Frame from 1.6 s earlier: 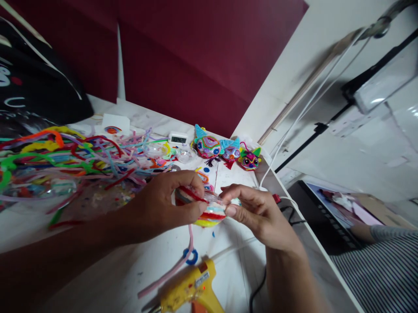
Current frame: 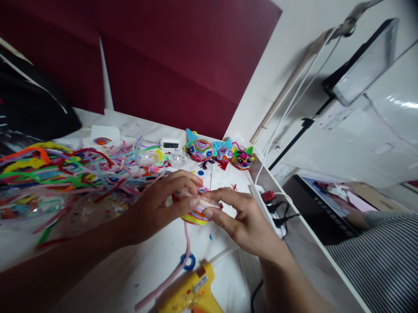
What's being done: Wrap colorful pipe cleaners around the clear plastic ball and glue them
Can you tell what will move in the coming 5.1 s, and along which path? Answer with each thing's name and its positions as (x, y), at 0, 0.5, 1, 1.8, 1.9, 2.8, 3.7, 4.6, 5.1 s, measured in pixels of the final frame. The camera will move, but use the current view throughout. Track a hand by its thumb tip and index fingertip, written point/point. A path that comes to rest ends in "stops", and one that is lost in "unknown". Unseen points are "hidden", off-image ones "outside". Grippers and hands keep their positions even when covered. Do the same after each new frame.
clear plastic ball wrapped in colorful pipe cleaners: (195, 208) (197, 202) (197, 206) (196, 204) (196, 204) (198, 208) (199, 197) (198, 200) (196, 203)
left hand: (197, 199)/(199, 198) (189, 183)/(190, 192) (195, 197)/(200, 195) (185, 184)/(187, 190) (185, 185)/(187, 189) (193, 200)/(190, 207) (185, 180)/(190, 183) (189, 186)/(188, 189) (187, 184)/(189, 188)
right hand: (204, 212)/(197, 202) (221, 208)/(216, 198) (212, 211)/(208, 205) (221, 207)/(214, 197) (219, 208)/(214, 201) (200, 219)/(207, 208) (212, 205)/(211, 186) (219, 204)/(213, 193) (214, 211)/(211, 203)

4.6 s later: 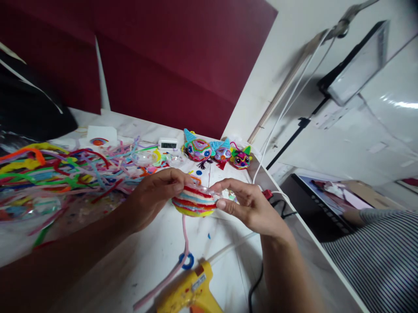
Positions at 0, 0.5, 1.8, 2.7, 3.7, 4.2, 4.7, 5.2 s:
clear plastic ball wrapped in colorful pipe cleaners: (195, 199) (193, 202) (189, 203) (186, 187) (183, 189) stops
left hand: (186, 185)/(185, 188) (184, 183)/(186, 188) (176, 177)/(180, 185) (195, 198)/(186, 163) (197, 207)/(186, 157) (189, 196)/(187, 160) (193, 201)/(188, 162) (195, 199)/(190, 166)
right hand: (216, 203)/(211, 192) (211, 210)/(208, 202) (212, 216)/(209, 206) (198, 209)/(199, 203) (202, 217)/(203, 210) (199, 219)/(201, 212) stops

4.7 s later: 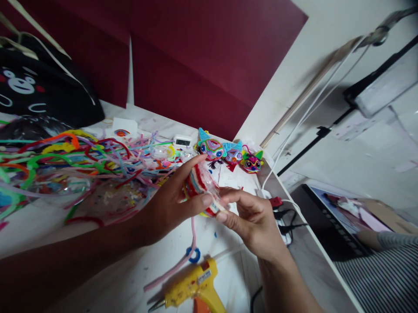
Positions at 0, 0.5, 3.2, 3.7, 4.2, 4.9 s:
right hand: (214, 216)/(217, 208) (217, 217)/(218, 209) (226, 201)/(222, 192) (224, 197)/(221, 192) (219, 202)/(216, 191) (221, 201)/(218, 195)

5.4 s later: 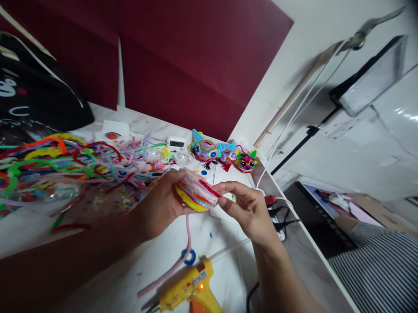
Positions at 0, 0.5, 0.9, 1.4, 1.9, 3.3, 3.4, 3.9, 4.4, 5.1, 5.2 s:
clear plastic ball wrapped in colorful pipe cleaners: (197, 191) (201, 189) (198, 192) (197, 192) (195, 191) (201, 191) (201, 192) (199, 191) (203, 190) (192, 192) (185, 192)
left hand: (186, 171)/(195, 175) (194, 176)/(201, 170) (200, 188)/(196, 169) (191, 175)/(198, 174) (185, 172)/(199, 174) (195, 181)/(208, 179) (193, 179)/(208, 178) (187, 175)/(199, 173) (188, 168)/(195, 161) (190, 189)/(184, 193) (182, 189)/(176, 192)
right hand: (218, 199)/(215, 190) (217, 199)/(215, 194) (211, 204)/(208, 200) (214, 203)/(212, 187) (217, 201)/(212, 186) (215, 204)/(221, 180) (217, 203)/(222, 179) (222, 201)/(224, 180) (221, 199)/(226, 178) (216, 199)/(219, 186) (217, 203)/(217, 196)

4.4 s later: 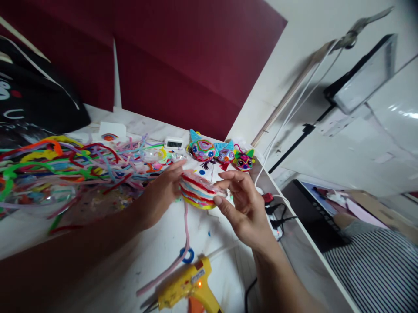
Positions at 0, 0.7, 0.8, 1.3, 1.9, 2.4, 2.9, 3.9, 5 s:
clear plastic ball wrapped in colorful pipe cleaners: (199, 189) (188, 192) (182, 191) (172, 200) (156, 189) (161, 198) (166, 212) stops
yellow hot glue gun: (189, 282) (189, 282) (189, 282) (189, 282) (191, 285) (203, 268) (232, 237) (220, 252) (221, 252)
left hand: (184, 167)/(192, 160) (186, 189)/(181, 193) (178, 188)/(173, 192) (162, 200)/(160, 202) (148, 189)/(147, 193) (155, 197)/(153, 204) (160, 210)/(156, 217) (161, 219)/(158, 226) (163, 219)/(159, 226)
right hand: (217, 198)/(221, 177) (212, 198)/(215, 185) (214, 202)/(213, 195) (214, 265)/(206, 271) outside (224, 304)/(227, 284) (222, 263)/(233, 240) (209, 272)/(221, 249) (212, 269)/(217, 253)

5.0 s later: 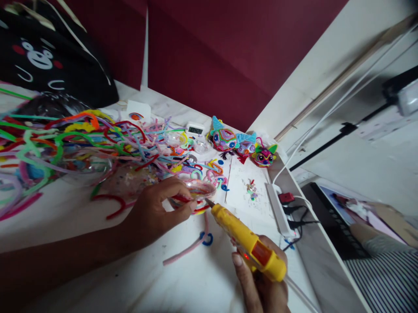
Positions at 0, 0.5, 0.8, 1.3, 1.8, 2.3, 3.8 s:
yellow hot glue gun: (248, 242) (249, 242) (251, 240) (251, 241) (255, 238) (257, 234) (252, 242)
right hand: (238, 256)/(243, 241) (239, 257)/(245, 240) (241, 256)/(246, 238) (242, 258)/(249, 240) (245, 256)/(252, 238) (246, 254)/(248, 236) (245, 259)/(252, 241)

